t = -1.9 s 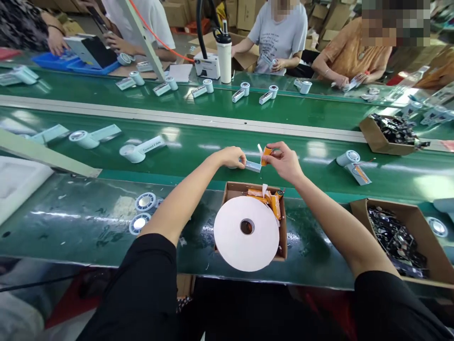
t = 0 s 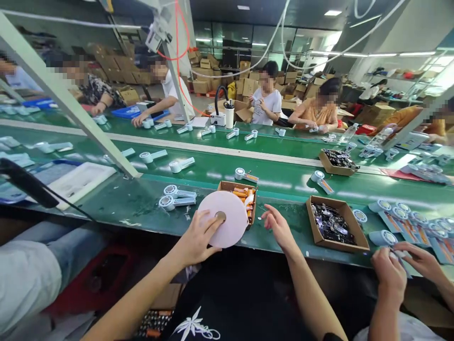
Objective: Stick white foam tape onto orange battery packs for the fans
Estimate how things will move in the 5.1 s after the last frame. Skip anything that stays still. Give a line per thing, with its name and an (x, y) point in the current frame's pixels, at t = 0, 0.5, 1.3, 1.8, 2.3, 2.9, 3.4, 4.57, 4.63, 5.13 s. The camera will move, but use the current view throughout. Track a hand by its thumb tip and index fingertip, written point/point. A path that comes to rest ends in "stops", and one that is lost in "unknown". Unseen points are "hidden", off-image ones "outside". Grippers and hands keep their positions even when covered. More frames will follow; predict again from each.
white foam tape roll: (222, 219) (198, 225) (190, 195) (199, 194) (203, 197) (210, 195) (221, 206) (226, 202) stops
light blue fan housing: (181, 165) (181, 165) (181, 165) (181, 165) (181, 165) (181, 165) (181, 165) (232, 164) (237, 170) (242, 173)
orange battery pack: hidden hidden hidden hidden (221, 166) (228, 174) (256, 162) (292, 181) (285, 175) (256, 155)
left hand: (219, 245)/(224, 220) (194, 251)/(196, 230) (191, 212)/(186, 193) (198, 208)/(199, 191) (194, 207)/(205, 195) (199, 204)/(213, 195) (224, 219)/(224, 202) (227, 167)/(230, 165) (232, 170)/(235, 169) (240, 179)/(240, 178)
right hand: (266, 212)/(260, 206) (266, 230)/(266, 235) (234, 192)/(233, 192) (222, 209)/(224, 205) (228, 188)/(227, 188) (230, 202)/(233, 191) (262, 176)/(269, 175) (293, 196)/(302, 195) (286, 189)/(296, 187) (253, 162)/(258, 157)

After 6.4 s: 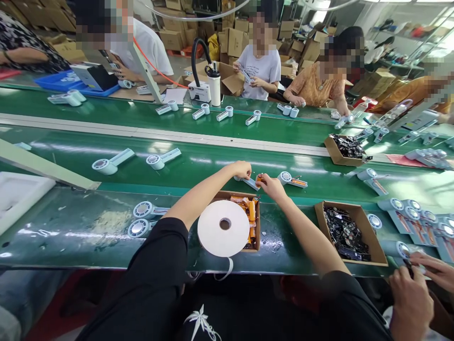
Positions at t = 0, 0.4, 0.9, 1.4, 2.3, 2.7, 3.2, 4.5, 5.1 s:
white foam tape roll: (224, 227) (224, 227) (221, 226) (203, 223) (213, 217) (214, 217) (220, 208) (232, 229) (232, 229)
light blue fan housing: (248, 180) (248, 179) (259, 186) stops
light blue fan housing: (162, 159) (162, 159) (162, 159) (162, 159) (162, 159) (162, 159) (162, 159) (233, 176) (236, 176)
orange battery pack: (260, 179) (253, 183) (267, 193) stops
orange battery pack: hidden hidden hidden hidden (251, 225) (244, 226) (266, 225) (279, 185) (240, 179)
left hand: (250, 179)/(248, 176) (254, 175)/(252, 172) (217, 258)/(226, 234) (200, 247)/(203, 224) (210, 239)/(215, 224) (209, 238)/(217, 223) (225, 229)/(228, 215) (231, 178)/(230, 177) (239, 171)/(237, 167)
right hand: (257, 182)/(256, 178) (251, 185)/(248, 180) (277, 215)/(272, 211) (221, 289)/(228, 296) (257, 222)/(258, 208) (248, 230)/(247, 210) (262, 217)/(259, 209) (270, 186)/(274, 178) (240, 178)/(238, 173)

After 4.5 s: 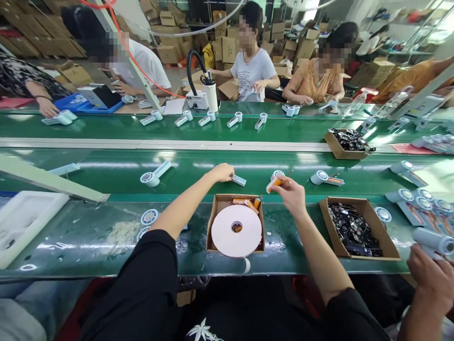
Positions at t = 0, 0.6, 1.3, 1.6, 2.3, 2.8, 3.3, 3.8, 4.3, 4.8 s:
white foam tape roll: (236, 230) (236, 230) (236, 231) (220, 218) (212, 213) (219, 215) (218, 208) (238, 227) (237, 222) (237, 222)
light blue fan housing: (234, 178) (237, 178) (256, 185) stops
light blue fan housing: (154, 175) (154, 175) (154, 175) (154, 175) (154, 175) (154, 175) (154, 175) (154, 175) (191, 174) (203, 175)
orange battery pack: (275, 183) (240, 180) (266, 189) stops
orange battery pack: hidden hidden hidden hidden (254, 204) (257, 211) (248, 218) (279, 197) (301, 209) (292, 201)
left hand: (233, 180)/(232, 179) (241, 173)/(238, 169) (227, 260)/(234, 233) (213, 238)/(216, 221) (206, 236)/(213, 218) (213, 237)/(223, 220) (208, 228)/(224, 215) (250, 251)/(241, 225) (205, 175)/(198, 174) (207, 182)/(208, 178)
right hand: (271, 186)/(275, 177) (242, 180)/(239, 175) (269, 200)/(265, 197) (232, 276)/(233, 281) (257, 206)/(262, 198) (255, 215)/(259, 201) (252, 223)/(248, 210) (281, 195)/(288, 191) (299, 208)/(310, 195) (291, 201)/(298, 187)

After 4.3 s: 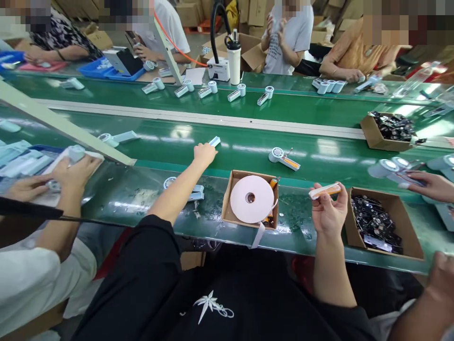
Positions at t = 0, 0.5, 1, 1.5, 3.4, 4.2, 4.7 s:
white foam tape roll: (251, 199) (251, 199) (251, 199) (251, 199) (204, 184) (233, 189) (235, 188)
light blue fan housing: (211, 145) (222, 149) (251, 159) (253, 163) (284, 163) stops
orange battery pack: (326, 191) (318, 183) (269, 152) hidden (289, 169) stops
left hand: (221, 150)/(214, 149) (223, 158)/(224, 155) (254, 157)/(251, 155) (260, 153)/(257, 151) (224, 207)/(212, 184) (235, 212)/(236, 194) (236, 208)/(243, 194)
right hand: (320, 192)/(334, 181) (312, 184)/(322, 171) (263, 157)/(263, 149) (254, 166)/(252, 160) (249, 240)/(250, 237) (273, 202)/(269, 186) (263, 200)/(264, 187)

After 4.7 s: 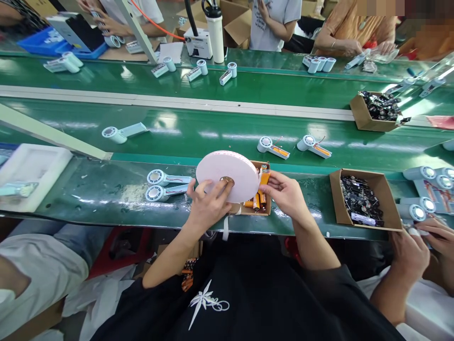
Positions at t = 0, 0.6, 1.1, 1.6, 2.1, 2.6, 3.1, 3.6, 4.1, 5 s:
white foam tape roll: (227, 177) (251, 177) (268, 221) (243, 188) (243, 188) (243, 188) (243, 188) (243, 188) (239, 181) (220, 176)
light blue fan housing: (163, 178) (163, 178) (163, 178) (172, 177) (250, 147) (254, 147) (258, 146) (271, 142) stops
orange battery pack: (265, 179) (293, 170) (344, 153) (323, 186) (326, 148) (266, 145) (268, 149) (281, 150) stops
left hand: (229, 198)/(235, 183) (259, 204)/(251, 178) (268, 245)/(271, 216) (171, 183)/(176, 176) (240, 151)/(246, 151) (256, 143)/(254, 139) (263, 138)/(260, 135) (253, 168)/(251, 166) (241, 208)/(242, 186) (222, 201)/(221, 179)
right hand: (256, 188)/(256, 174) (302, 164)/(310, 157) (336, 157)/(340, 153) (329, 191)/(347, 189) (304, 150)/(314, 141) (257, 150)/(254, 141) (263, 154)/(260, 147) (276, 158)/(272, 151) (284, 176)/(277, 175) (264, 178)/(259, 175)

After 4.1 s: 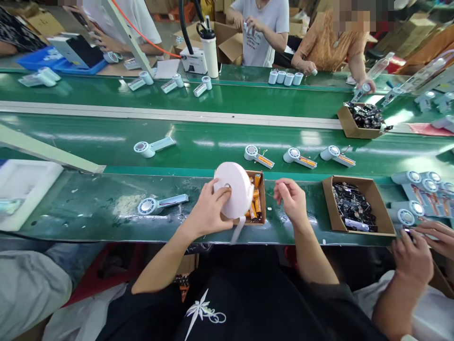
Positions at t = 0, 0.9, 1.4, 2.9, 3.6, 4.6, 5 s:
white foam tape roll: (233, 189) (213, 185) (223, 191) (236, 197) stops
light blue fan housing: (151, 148) (151, 148) (151, 148) (227, 152) (233, 152) (238, 153) (241, 151)
orange battery pack: hidden (246, 186) (259, 191) (273, 154) (240, 151) (247, 155) (251, 157)
left hand: (234, 217)/(236, 194) (215, 211)/(214, 189) (216, 211)/(227, 196) (232, 155)/(230, 150) (229, 159)/(231, 154) (243, 145)/(239, 141) (241, 170)/(238, 168)
right hand: (275, 183)/(270, 182) (257, 185)/(253, 183) (257, 191)/(256, 180) (271, 154)/(275, 144) (238, 157)/(236, 151) (238, 159)/(237, 154) (264, 161)/(260, 154)

